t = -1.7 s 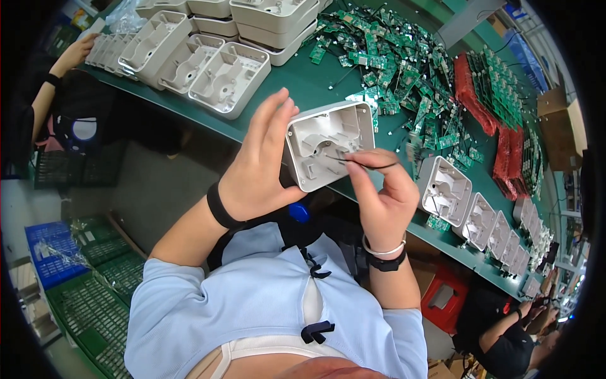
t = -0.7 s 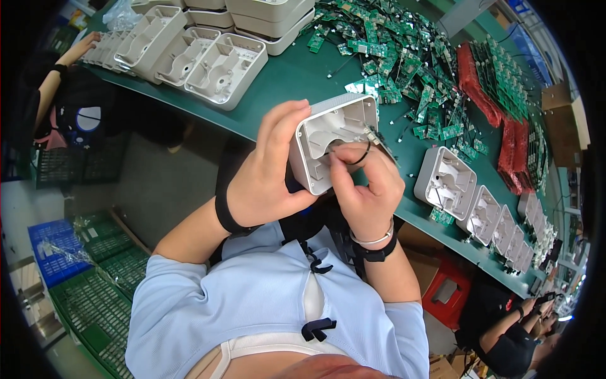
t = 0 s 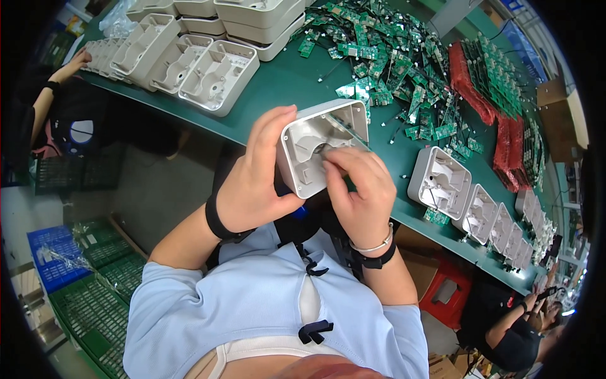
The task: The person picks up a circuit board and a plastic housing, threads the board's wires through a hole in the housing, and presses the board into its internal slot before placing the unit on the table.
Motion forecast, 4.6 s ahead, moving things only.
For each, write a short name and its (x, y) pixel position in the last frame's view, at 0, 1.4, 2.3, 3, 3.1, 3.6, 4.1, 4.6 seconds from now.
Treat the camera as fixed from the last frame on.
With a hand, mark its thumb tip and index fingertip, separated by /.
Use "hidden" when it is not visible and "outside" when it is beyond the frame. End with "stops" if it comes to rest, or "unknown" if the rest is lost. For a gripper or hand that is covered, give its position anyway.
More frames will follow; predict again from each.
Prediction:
white plastic housing: (325, 147) (323, 140) (390, 167) (415, 175) (422, 178) (487, 223) (504, 241) (510, 245)
green circuit board with wire: (347, 131) (318, 193) (342, 199) (375, 207) (380, 208) (469, 245) hidden hidden
white plastic housing: (440, 182) (440, 182) (440, 182) (458, 191) (460, 192) (508, 240) (520, 263) (526, 271)
left hand: (300, 189)/(295, 111) (303, 186)/(286, 106) (330, 193)/(341, 116) (353, 196)/(370, 129) (361, 200)/(381, 135) (358, 208)/(394, 168) (246, 141)/(225, 93) (161, 70)/(111, 53)
right hand: (334, 163)/(335, 155) (327, 204)/(325, 193) (348, 205)/(349, 193) (422, 194)/(430, 194) (428, 193)/(434, 197) (496, 239)/(496, 243) (510, 255)/(508, 259) (504, 239)/(511, 236)

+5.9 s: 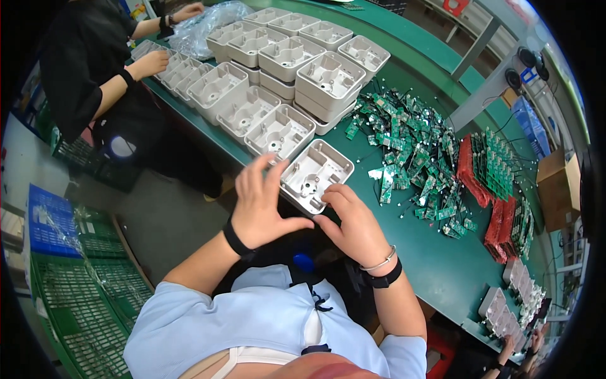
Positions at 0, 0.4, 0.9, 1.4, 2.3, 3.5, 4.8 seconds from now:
white plastic housing: (317, 175) (317, 166) (351, 215) (362, 220) (388, 236) (406, 240) (403, 236)
white plastic housing: (280, 135) (284, 135) (317, 179) (341, 186) stops
white plastic housing: (247, 112) (253, 111) (281, 146) (296, 154) stops
green circuit board with wire: hidden hidden hidden hidden hidden (428, 245) (389, 269)
left hand: (306, 217)/(283, 157) (282, 184)/(267, 129) (298, 226)/(293, 175) (324, 245)/(335, 208) (351, 265)/(375, 233) (367, 269)/(396, 211) (364, 264)/(384, 206)
right hand: (318, 219)/(325, 199) (316, 208)/(324, 194) (344, 260)/(352, 243) (410, 212)/(417, 212) (468, 241)/(465, 233) (386, 253)/(391, 250) (382, 279)/(391, 273)

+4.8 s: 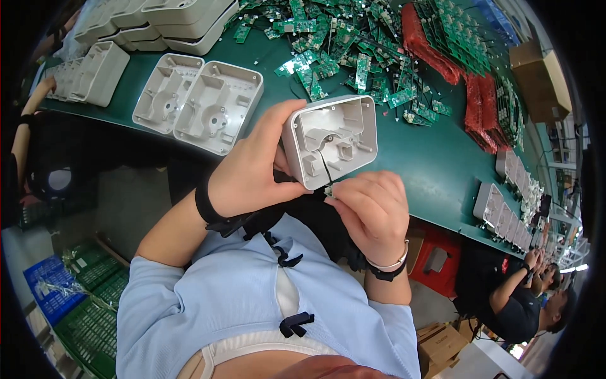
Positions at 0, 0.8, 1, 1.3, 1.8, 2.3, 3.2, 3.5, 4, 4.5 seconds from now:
white plastic housing: (331, 140) (338, 146) (373, 163) (464, 185) (476, 188) stops
white plastic housing: (219, 106) (219, 106) (219, 106) (222, 103) (274, 129) (324, 144) (325, 149) (326, 147) (328, 151) (332, 153)
green circuit board with wire: (329, 191) (337, 199) (371, 212) (454, 213) hidden hidden (466, 215) stops
green circuit board with wire: hidden hidden hidden hidden hidden hidden (401, 157) (409, 137) (425, 131) (358, 135)
left hand: (305, 188)/(304, 106) (311, 201)/(302, 111) (283, 188)/(275, 112) (230, 153)/(218, 132) (262, 182)/(252, 168) (289, 190)/(293, 177) (290, 192)/(286, 109) (292, 190)/(285, 106) (298, 190)/(297, 107) (301, 192)/(307, 107)
right hand: (334, 202)/(340, 193) (345, 189)/(339, 177) (381, 205)/(374, 196) (455, 214)/(455, 206) (458, 193)/(466, 176) (456, 101)/(450, 94) (421, 163)/(419, 148) (416, 160)/(410, 154) (402, 160)/(404, 152) (340, 169)/(347, 162)

